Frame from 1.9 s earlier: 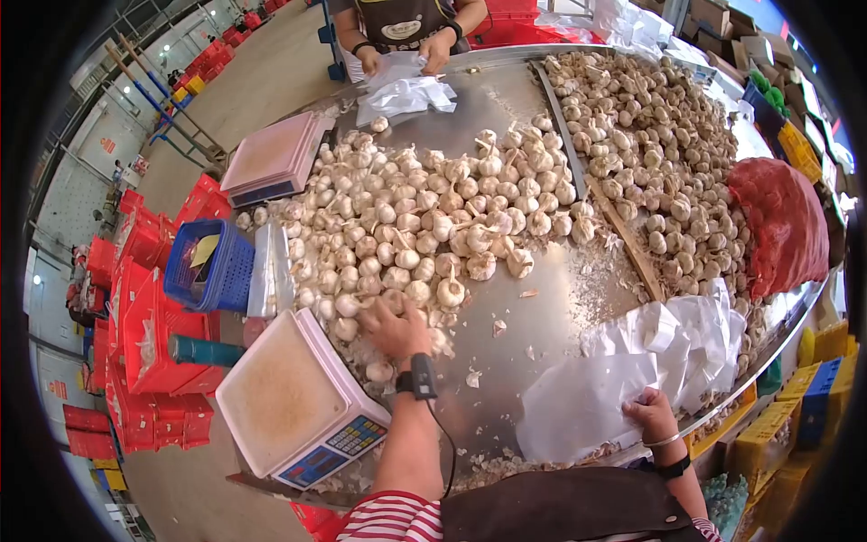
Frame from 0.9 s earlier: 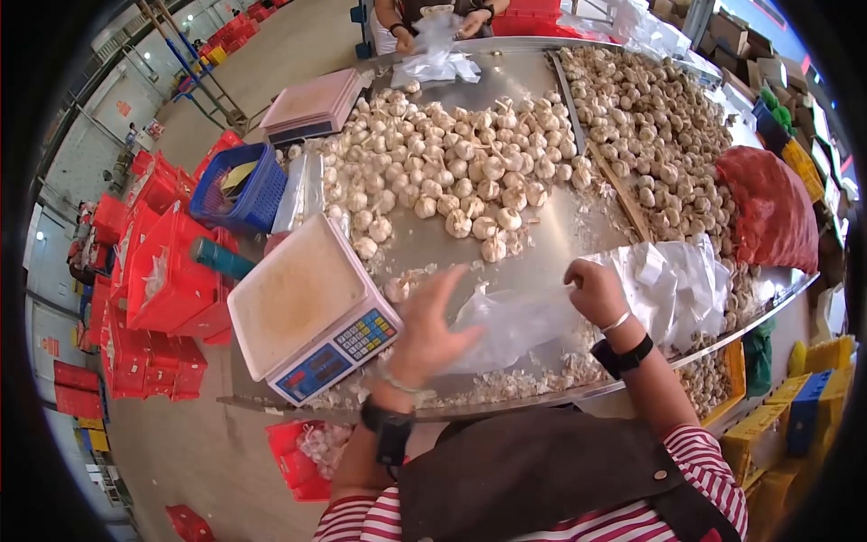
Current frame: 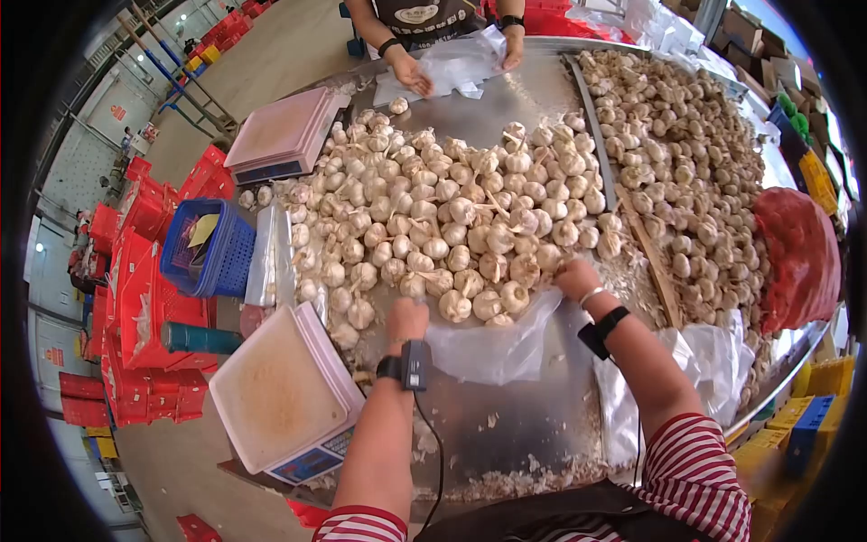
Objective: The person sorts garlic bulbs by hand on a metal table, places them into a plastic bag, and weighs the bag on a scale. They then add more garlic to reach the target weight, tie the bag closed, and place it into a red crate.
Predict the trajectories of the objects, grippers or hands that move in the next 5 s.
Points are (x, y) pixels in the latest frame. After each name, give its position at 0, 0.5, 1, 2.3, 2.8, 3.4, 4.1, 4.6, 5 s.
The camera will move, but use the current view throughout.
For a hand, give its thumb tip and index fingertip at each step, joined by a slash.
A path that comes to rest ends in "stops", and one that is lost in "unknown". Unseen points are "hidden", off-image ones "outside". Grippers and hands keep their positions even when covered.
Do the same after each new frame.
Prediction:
clear plastic bag: (490, 346) (489, 241) (497, 397) (235, 434) (371, 528) (503, 523) (510, 484) (507, 479) (507, 459)
left hand: (420, 303)/(415, 307) (403, 220)/(402, 210) (381, 404)/(384, 384) (203, 457)/(206, 459) (303, 536)/(296, 531) (491, 506)/(499, 488) (412, 481)/(416, 499) (499, 459)/(505, 435) (446, 447)/(458, 454)
right hand: (553, 278)/(557, 279) (561, 208)/(564, 214) (590, 350)/(589, 347) (297, 378)/(288, 369) (489, 485)/(455, 452) (503, 519)/(477, 500) (553, 454)/(532, 425) (521, 492)/(505, 441) (575, 425)/(563, 410)

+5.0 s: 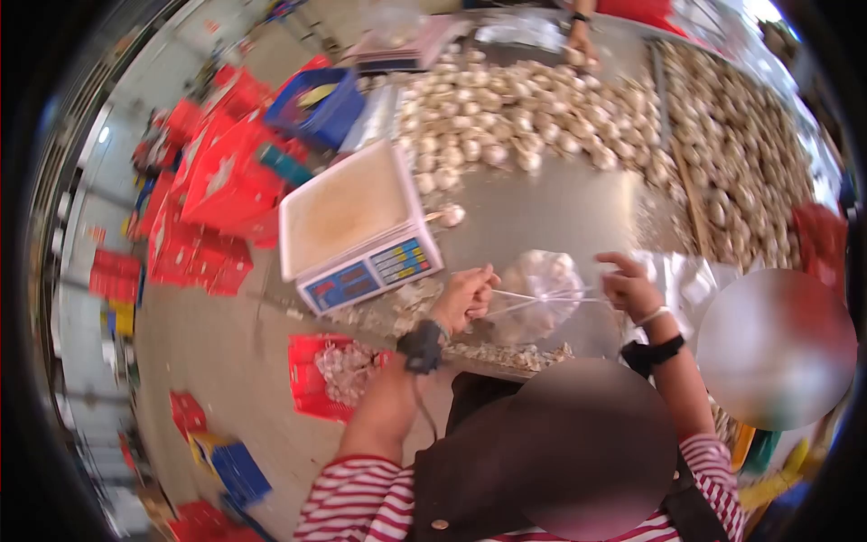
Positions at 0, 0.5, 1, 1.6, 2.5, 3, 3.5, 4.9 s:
clear plastic bag: (538, 295) (424, 359) (275, 396) hidden hidden hidden hidden hidden
clear plastic bag: hidden hidden hidden (675, 313) (774, 282) (604, 295) (560, 305) (540, 262)
left hand: (487, 266)/(496, 276) (427, 340)/(425, 332) (308, 375)/(310, 378) (609, 295)/(603, 290) (720, 286)/(715, 273) (587, 280)/(609, 280) (467, 210)/(440, 194) (466, 271)/(468, 234)
right hand: (605, 277)/(596, 263) (416, 322)/(410, 279) (650, 288)/(660, 275) (677, 311)/(679, 312) (768, 304)/(760, 296) (648, 281)/(634, 271) (601, 327)/(601, 320) (645, 275)/(647, 272)

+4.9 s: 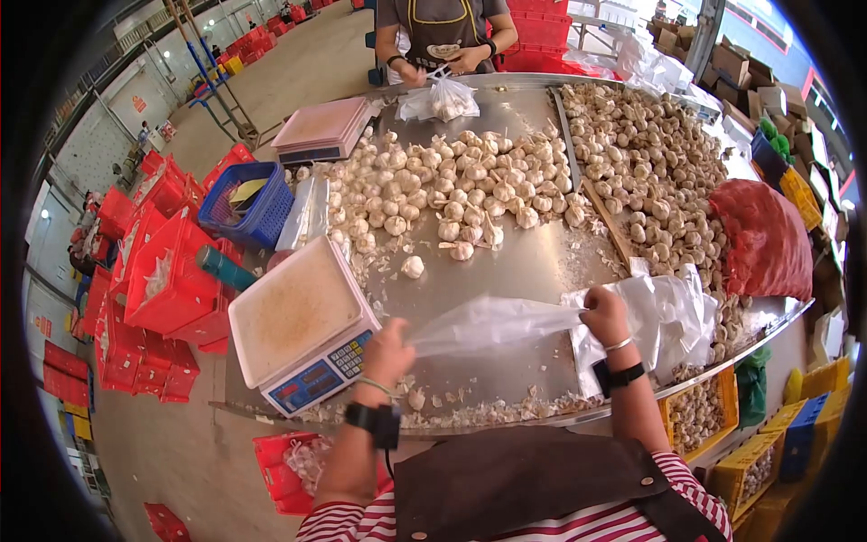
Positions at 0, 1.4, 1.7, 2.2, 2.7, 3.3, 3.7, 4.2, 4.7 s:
clear plastic bag: (490, 328) (498, 245) (503, 196) (505, 225) (504, 311) (500, 298) (456, 303) (228, 317) (227, 331)
handful of garlic bulbs: hidden hidden hidden (589, 191) (579, 216) (552, 263) hidden hidden hidden
left hand: (425, 352)/(419, 318) (462, 198)/(456, 203) (458, 159)/(455, 161) (424, 214)/(422, 211) (431, 300)/(433, 308) (437, 304)/(441, 294) (338, 307)/(360, 290) (160, 353)/(162, 330) (203, 339)/(195, 321)
right hand: (586, 310)/(587, 308) (543, 207)/(546, 215) (549, 187)/(549, 190) (573, 223)/(566, 217) (576, 214)/(586, 190) (559, 284)/(536, 259) (509, 312)/(505, 270) (292, 326)/(256, 266) (261, 335)/(242, 314)

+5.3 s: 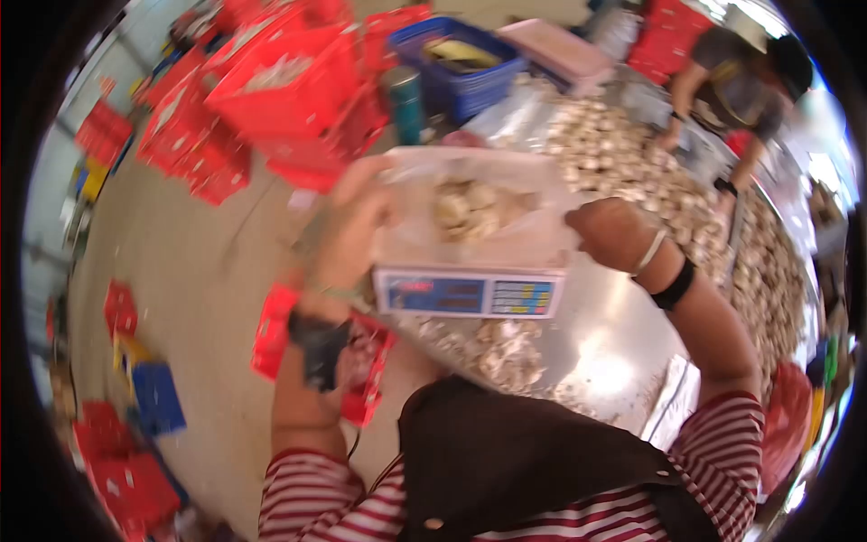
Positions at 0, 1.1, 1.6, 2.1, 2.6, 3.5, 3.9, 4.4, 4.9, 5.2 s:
clear plastic bag: (471, 210) (669, 370) (610, 381) (662, 408) (648, 392) (640, 391) (616, 383) (618, 406) (349, 385) hidden
left hand: (386, 194)/(389, 166) (636, 358)/(633, 344) (591, 354)/(600, 339) (610, 374)/(613, 368) (654, 374)/(652, 376) (635, 381)/(644, 374) (574, 345)/(576, 354) (617, 396)/(615, 375) (331, 400)/(325, 393) (386, 367)/(385, 359)
right hand: (574, 253)/(568, 225) (690, 280)/(696, 271) (623, 392)/(628, 382) (705, 404)/(723, 394) (646, 384)/(664, 357) (666, 389)/(675, 340) (680, 387)/(682, 365) (655, 409)/(678, 368) (676, 407)/(695, 382) (656, 422)/(676, 395)

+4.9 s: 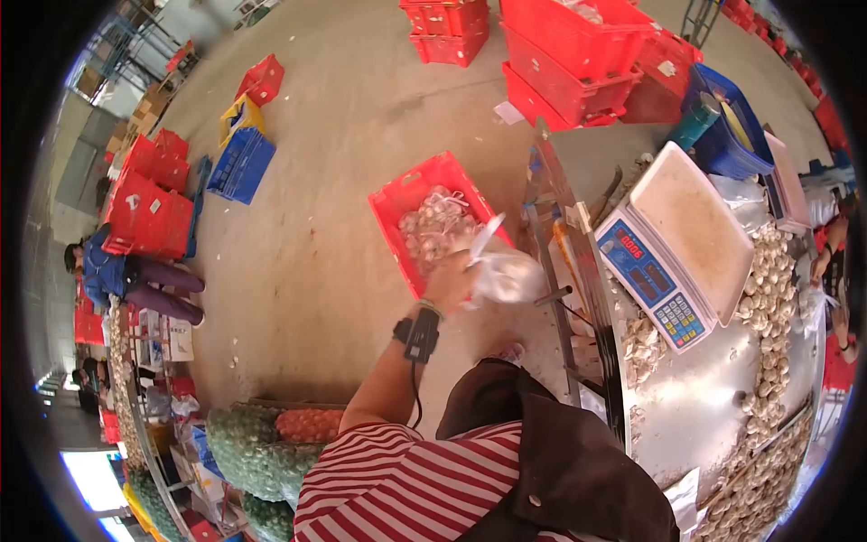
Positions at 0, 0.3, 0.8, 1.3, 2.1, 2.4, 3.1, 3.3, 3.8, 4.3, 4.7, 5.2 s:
stack of plastic bags: (681, 501) (681, 501) (667, 537) (663, 522) (669, 474) (694, 482) stops
handful of garlic bulbs: hidden hidden hidden hidden hidden hidden hidden outside outside (766, 445) hidden hidden
left hand: (478, 272)/(474, 263) (557, 284)/(559, 278) (660, 441)/(662, 433) (659, 520)/(679, 501) (681, 465)/(698, 450) outside outside outside (712, 516)/(701, 535) (761, 453)/(771, 442) (716, 514)/(727, 508) (721, 508)/(724, 504)
right hand: (654, 513)/(678, 507) (640, 509)/(667, 502) (658, 529)/(679, 536) (646, 527)/(645, 525) outside outside outside outside outside outside/(713, 536) outside outside

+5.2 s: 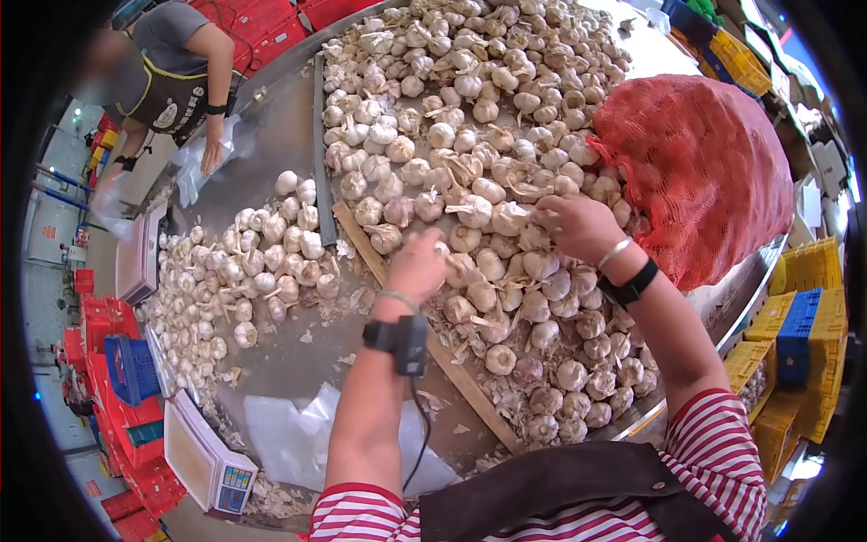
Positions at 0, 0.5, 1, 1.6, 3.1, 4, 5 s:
handful of garlic bulbs: (433, 249) (385, 349) hidden hidden hidden hidden hidden
garlic bulb: hidden hidden hidden hidden hidden (457, 256) (290, 258)
left hand: (439, 253)/(436, 237) (331, 332)/(382, 317) (443, 223)/(435, 192) (470, 267)/(454, 236) (335, 297)/(327, 268) (470, 265)/(456, 248) (303, 260)/(289, 255)
right hand: (559, 228)/(546, 207) (454, 297)/(427, 246) (606, 238)/(604, 210) (592, 223)/(596, 197) (570, 280)/(559, 273) (567, 282)/(569, 256) (565, 252)/(569, 247)

